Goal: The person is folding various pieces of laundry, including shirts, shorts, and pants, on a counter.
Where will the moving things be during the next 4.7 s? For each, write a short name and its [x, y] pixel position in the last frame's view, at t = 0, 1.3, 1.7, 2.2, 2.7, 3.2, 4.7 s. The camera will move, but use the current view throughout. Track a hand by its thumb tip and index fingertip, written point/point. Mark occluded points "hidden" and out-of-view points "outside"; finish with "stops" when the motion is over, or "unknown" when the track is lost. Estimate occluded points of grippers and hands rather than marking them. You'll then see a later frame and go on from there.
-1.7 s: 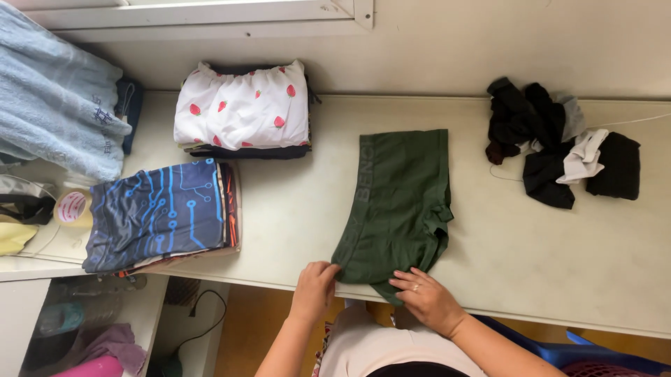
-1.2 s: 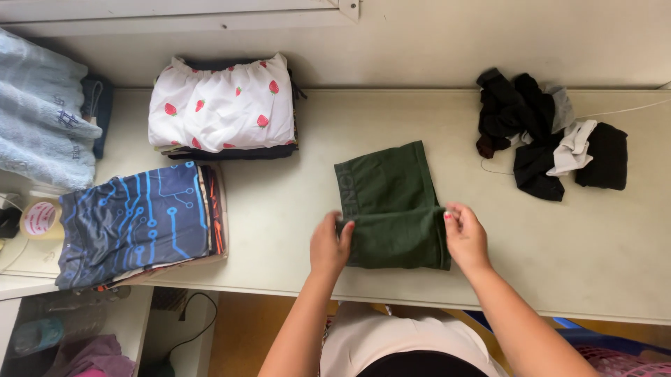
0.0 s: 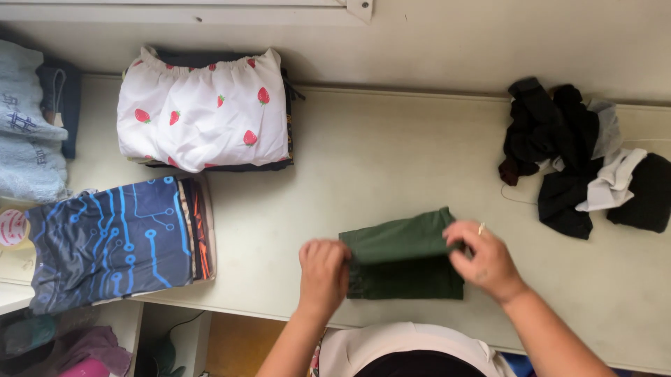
dark green boxer briefs: [403, 257] [401, 244] [386, 242] [383, 247] [387, 239] [391, 249] outside
left hand: [340, 262]/[345, 253] [385, 259]/[387, 250] [372, 260]/[381, 234] [366, 268]/[384, 240] [367, 279]/[388, 258] [363, 267]/[361, 266] outside
right hand: [452, 248]/[451, 239] [417, 263]/[432, 238] [402, 269]/[409, 238] [402, 279]/[379, 270] [379, 276]/[368, 269] [375, 284]/[369, 274] outside

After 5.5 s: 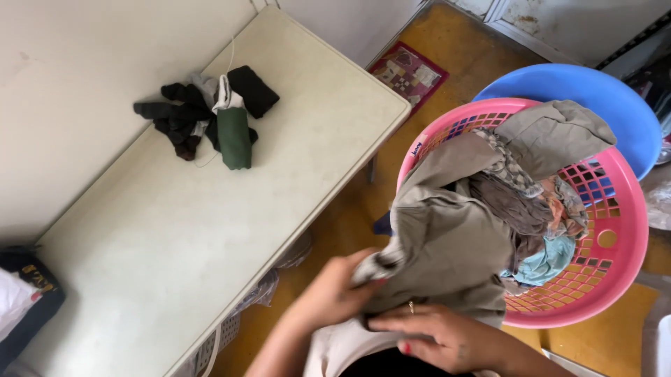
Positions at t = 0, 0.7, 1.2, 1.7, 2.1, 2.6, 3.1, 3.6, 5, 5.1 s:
khaki cargo pants: [453, 236] [187, 330] [61, 375] [157, 307] [155, 318] [179, 287] [181, 288] [150, 307] outside outside
gray and white plaid garment: [508, 164] [493, 167] [565, 173] stops
small white scrap: hidden hidden hidden hidden [398, 148] outside hidden hidden hidden hidden
right hand: [403, 341]/[386, 320] [495, 200]/[497, 180] [452, 128]/[453, 123] [438, 134]/[433, 129] [404, 130]/[397, 132] outside outside [206, 247]/[203, 234] [225, 233]/[209, 233] [223, 243]/[206, 241]

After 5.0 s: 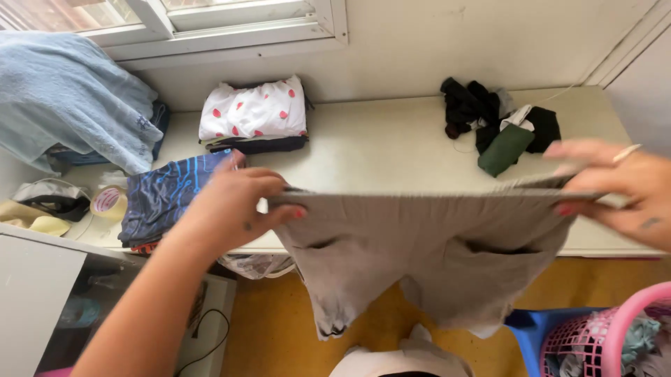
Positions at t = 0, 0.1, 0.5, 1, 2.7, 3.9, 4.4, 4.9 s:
dark green boxer briefs: [505, 150] [505, 150] [505, 150] [505, 150] [505, 150] [505, 150] [505, 150] [477, 158]
khaki cargo pants: [409, 251] [408, 258] [473, 351] [458, 286] [384, 127] [423, 196] [450, 190] [463, 199]
left hand: [305, 213]/[280, 205] [305, 210]/[284, 204] [282, 287]/[271, 269] [464, 103]/[461, 95] unknown
right hand: [561, 214]/[555, 204] [550, 218]/[541, 205] [581, 205]/[573, 197] [528, 182]/[551, 159] [456, 22]/outside [580, 221]/[595, 225] [578, 183]/[593, 169] [564, 197]/[581, 181]

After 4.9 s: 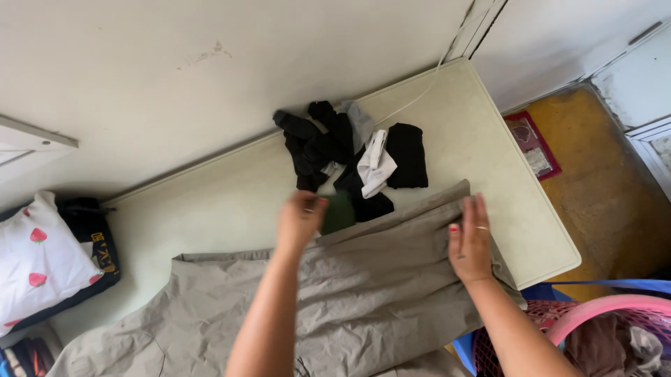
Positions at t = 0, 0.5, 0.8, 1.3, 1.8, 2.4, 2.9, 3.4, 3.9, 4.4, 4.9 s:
dark green boxer briefs: [334, 213] [239, 185] stops
khaki cargo pants: [325, 304] [311, 305] [311, 304] [309, 298] [309, 298] [309, 298] [281, 298] [267, 315] [295, 311] [369, 277] [346, 279]
left hand: [323, 205]/[313, 200] [236, 254]/[233, 248] [237, 263]/[231, 253] [348, 292]/[336, 255] [252, 289]/[226, 265] [188, 361]/[158, 339] outside outside outside/[150, 367] [240, 261]/[235, 258] [199, 291]/[195, 284]
right hand: [446, 226]/[459, 199] [491, 207]/[498, 209] [491, 182]/[501, 178] [419, 265]/[420, 228] [470, 223]/[474, 190] [313, 340]/[305, 303] [226, 369]/[220, 330] [186, 332]/[180, 297] outside/[220, 376] [282, 367]/outside outside

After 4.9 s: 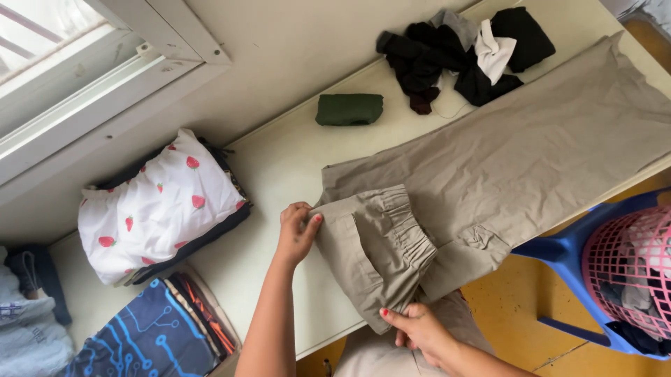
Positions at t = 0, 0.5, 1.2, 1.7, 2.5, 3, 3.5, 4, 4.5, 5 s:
khaki cargo pants: [472, 183] [470, 186] [466, 207] [481, 208] [439, 217] [436, 224] [432, 218] [489, 201] [475, 237] [470, 226]
left hand: [321, 221]/[313, 218] [354, 233]/[337, 218] [422, 233]/[404, 211] [542, 183]/[508, 135] [407, 243]/[397, 232] [407, 250]/[392, 230] [364, 285]/[355, 277] [524, 205]/[521, 171] [414, 201]/[397, 204] [402, 254]/[382, 265]
right hand: [384, 311]/[390, 325] [409, 279]/[410, 279] [625, 129]/[642, 105] [645, 121]/[661, 114] [440, 310]/[429, 277] [455, 258]/[447, 216] [403, 248]/[395, 206] [523, 247]/[509, 237] [516, 193]/[502, 204] [519, 169]/[513, 163]

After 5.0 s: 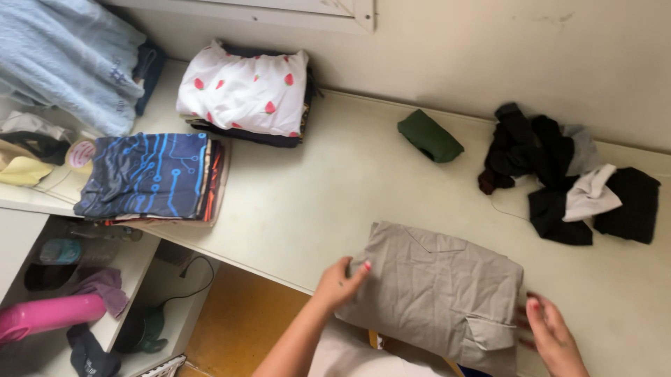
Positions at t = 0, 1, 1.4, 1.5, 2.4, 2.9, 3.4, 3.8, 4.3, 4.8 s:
khaki cargo pants: [435, 293] [324, 207] [327, 210] [318, 195] [244, 74] [262, 91] [238, 75] stops
left hand: [368, 260]/[349, 255] [339, 241]/[355, 203] [293, 182]/[279, 168] [274, 168]/[274, 157] [209, 44]/[208, 56] [230, 60]/[227, 65] [305, 258]/[318, 248] [347, 295]/[365, 290] outside [355, 340]/[365, 321]
right hand: [521, 300]/[524, 293] [390, 229]/[387, 228] [366, 223]/[404, 219] [360, 206]/[395, 197] [277, 70]/[286, 42] [279, 89]/[289, 68] [314, 258]/[347, 239] outside outside outside

